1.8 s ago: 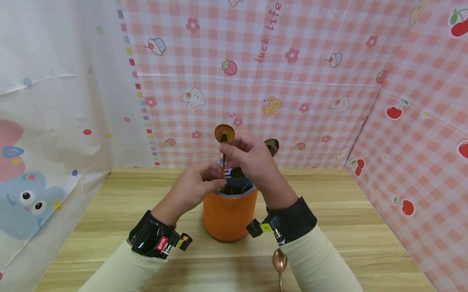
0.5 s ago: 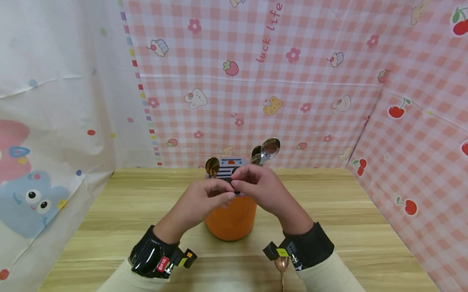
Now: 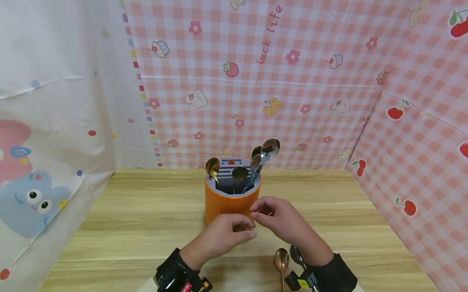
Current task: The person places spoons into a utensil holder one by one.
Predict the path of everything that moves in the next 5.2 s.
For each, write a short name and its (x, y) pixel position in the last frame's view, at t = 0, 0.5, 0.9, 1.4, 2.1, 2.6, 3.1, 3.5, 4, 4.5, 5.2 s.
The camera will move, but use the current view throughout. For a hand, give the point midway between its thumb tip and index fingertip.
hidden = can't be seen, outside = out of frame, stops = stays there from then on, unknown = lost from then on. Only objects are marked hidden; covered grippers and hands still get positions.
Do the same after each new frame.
copper spoon: (282, 270) (282, 270) (282, 270) (284, 264) (284, 268) (285, 260) (288, 245) (281, 232) (270, 196) (255, 154) (226, 144)
left hand: (253, 228) (269, 252) (280, 272) (282, 282) (277, 289) (280, 286) (280, 272) (275, 250) (266, 214) (253, 176) (225, 173)
right hand: (249, 210) (267, 232) (276, 252) (280, 260) (284, 272) (283, 265) (281, 239) (276, 223) (267, 189) (253, 150) (225, 153)

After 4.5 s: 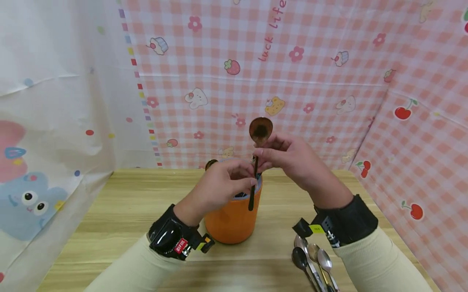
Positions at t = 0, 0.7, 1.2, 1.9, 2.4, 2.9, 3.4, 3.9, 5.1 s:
copper spoon: (257, 157) (226, 145) (225, 170) (216, 171) stops
silver spoon with dark patterned handle: (306, 255) (306, 255) (306, 255) (306, 255) (306, 255) (306, 255) (306, 255) (311, 250) (315, 241)
left hand: (254, 179) (226, 175) (222, 181) (238, 189) (269, 233) (287, 253) (306, 271) (306, 279) (308, 268)
right hand: (254, 152) (225, 154) (222, 166) (236, 170) (270, 216) (296, 249) (308, 269) (308, 270) (305, 234)

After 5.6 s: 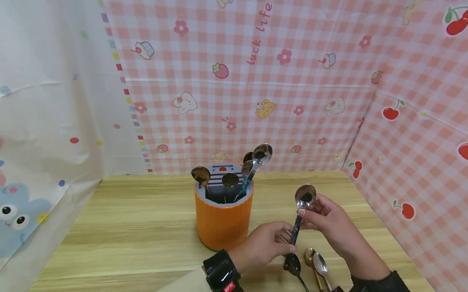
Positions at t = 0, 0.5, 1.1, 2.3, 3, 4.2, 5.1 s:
silver spoon with dark patterned handle: (299, 217) (278, 178) (234, 150) (214, 180) (217, 174) stops
black spoon: (297, 273) (297, 273) (297, 273) (297, 273) (297, 273) (297, 270) (295, 256)
left hand: (293, 238) (275, 200) (236, 174) (214, 186) (250, 211) (300, 291) outside
right hand: (296, 207) (276, 166) (236, 143) (216, 163) (239, 184) (297, 273) (294, 263)

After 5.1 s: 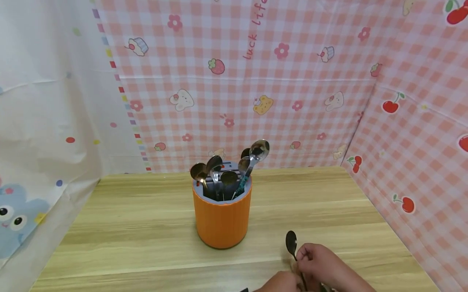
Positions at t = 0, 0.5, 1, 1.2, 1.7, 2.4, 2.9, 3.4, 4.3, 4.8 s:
black spoon: (294, 253) (292, 239) (270, 193) (258, 177) (221, 152) (213, 167) (220, 166) stops
left hand: (301, 290) (291, 266) (268, 213) (256, 194) (227, 172) (216, 180) (243, 195) (271, 225) (309, 269) (317, 286)
right hand: (293, 260) (285, 227) (267, 175) (255, 157) (218, 137) (215, 156) (228, 170) (258, 198) (311, 265) (318, 276)

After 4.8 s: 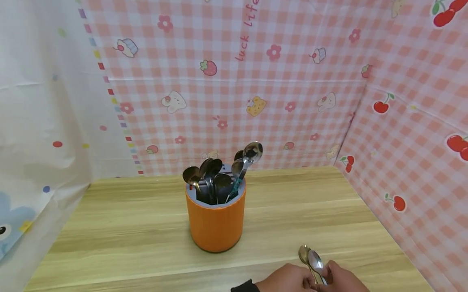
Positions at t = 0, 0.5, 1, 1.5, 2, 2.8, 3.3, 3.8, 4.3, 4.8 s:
silver spoon with pink handle: (320, 270) (312, 271) (311, 258) (301, 244) (275, 205) (235, 166) (229, 173) (234, 181) (237, 178) (245, 176)
left hand: (312, 286) (311, 289) (311, 284) (299, 255) (277, 216) (238, 175) (230, 182) (225, 184) (229, 187) (249, 202)
right hand: (313, 276) (315, 280) (304, 261) (296, 223) (274, 179) (240, 141) (233, 154) (230, 156) (230, 154) (251, 161)

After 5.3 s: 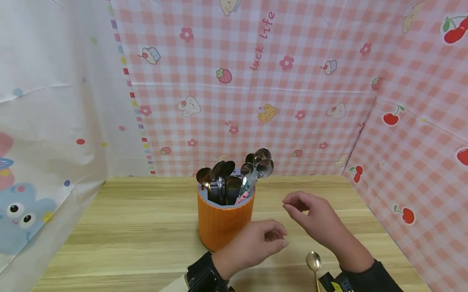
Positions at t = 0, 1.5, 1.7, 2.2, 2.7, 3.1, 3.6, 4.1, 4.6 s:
gold spoon with dark green handle: (315, 271) (308, 269) (303, 262) (303, 255) (296, 241) (283, 204) (251, 162) (222, 166) (222, 178)
left hand: (284, 236) (308, 288) (304, 286) (301, 275) (295, 255) (279, 216) (248, 178) (225, 182) (216, 185)
right hand: (281, 203) (310, 272) (304, 264) (294, 249) (287, 220) (273, 183) (243, 142) (212, 153) (211, 156)

